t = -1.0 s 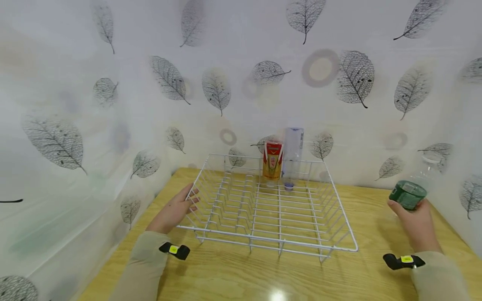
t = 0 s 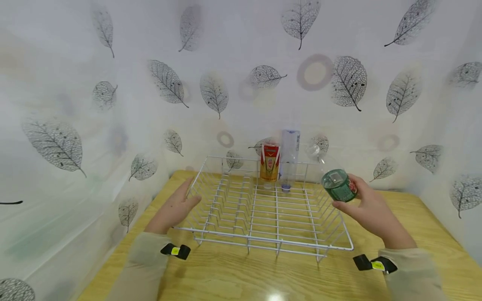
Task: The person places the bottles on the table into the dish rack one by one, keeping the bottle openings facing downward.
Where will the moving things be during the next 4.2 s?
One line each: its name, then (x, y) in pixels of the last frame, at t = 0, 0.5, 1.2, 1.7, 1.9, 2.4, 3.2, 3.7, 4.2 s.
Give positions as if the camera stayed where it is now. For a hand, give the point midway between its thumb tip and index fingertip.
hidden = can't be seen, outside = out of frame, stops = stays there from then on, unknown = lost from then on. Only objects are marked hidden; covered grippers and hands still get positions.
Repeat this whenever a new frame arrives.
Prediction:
clear plastic bottle with green label: (337, 181) (303, 190) (277, 209) (273, 209) (273, 208) (268, 206) (276, 201) (280, 204) (289, 202)
left hand: (197, 184) (223, 185) (265, 211) (263, 209) (262, 210) (258, 207) (267, 207) (272, 211) (254, 196)
right hand: (339, 188) (309, 196) (281, 210) (276, 210) (276, 210) (276, 202) (307, 180) (303, 185) (308, 180)

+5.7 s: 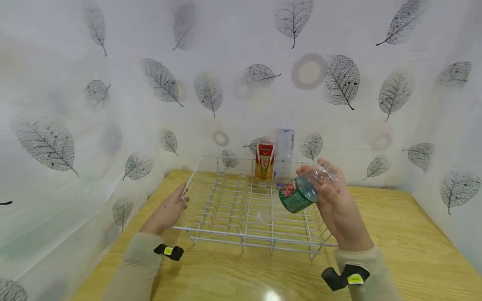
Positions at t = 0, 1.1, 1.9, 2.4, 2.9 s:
clear plastic bottle with green label: (299, 193) (309, 166) (306, 160) (304, 159) (300, 157)
right hand: (319, 170) (320, 140) (311, 137) (309, 137) (306, 140)

